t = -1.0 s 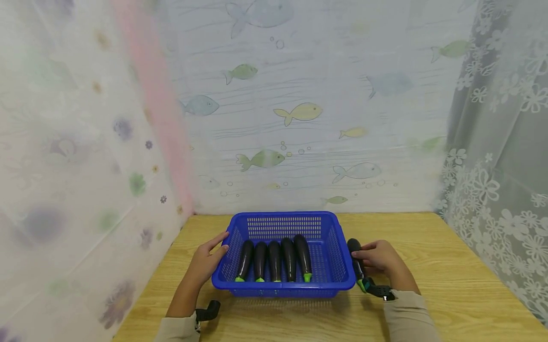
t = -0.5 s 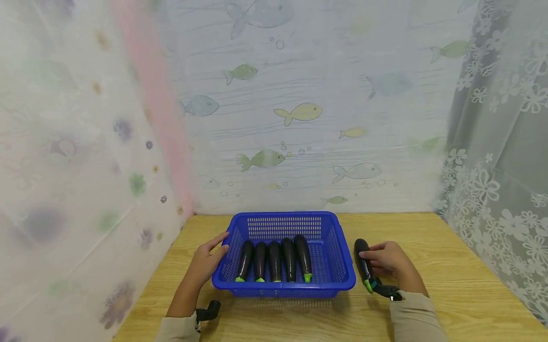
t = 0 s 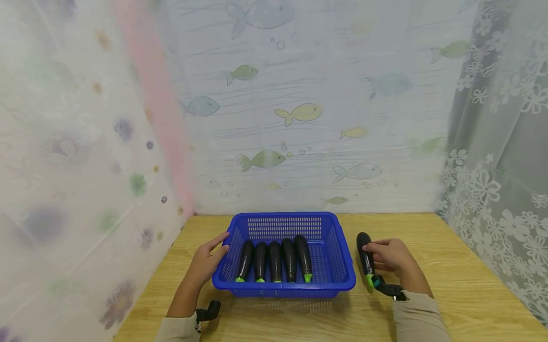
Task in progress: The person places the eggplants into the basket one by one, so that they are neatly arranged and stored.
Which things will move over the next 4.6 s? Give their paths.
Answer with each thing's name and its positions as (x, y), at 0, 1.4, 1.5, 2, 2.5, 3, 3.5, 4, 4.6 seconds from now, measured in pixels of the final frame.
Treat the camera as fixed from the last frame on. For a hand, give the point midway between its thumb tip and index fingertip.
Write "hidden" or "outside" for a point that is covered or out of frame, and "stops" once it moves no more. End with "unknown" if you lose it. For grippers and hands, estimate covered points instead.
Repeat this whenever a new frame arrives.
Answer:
dark purple eggplant with green stem: (366, 257) (367, 234) (367, 233) (352, 228) (328, 233) (317, 245) (316, 252) (318, 253) (324, 260)
right hand: (364, 246) (368, 222) (367, 221) (353, 216) (328, 221) (315, 234) (313, 241) (313, 239) (316, 232)

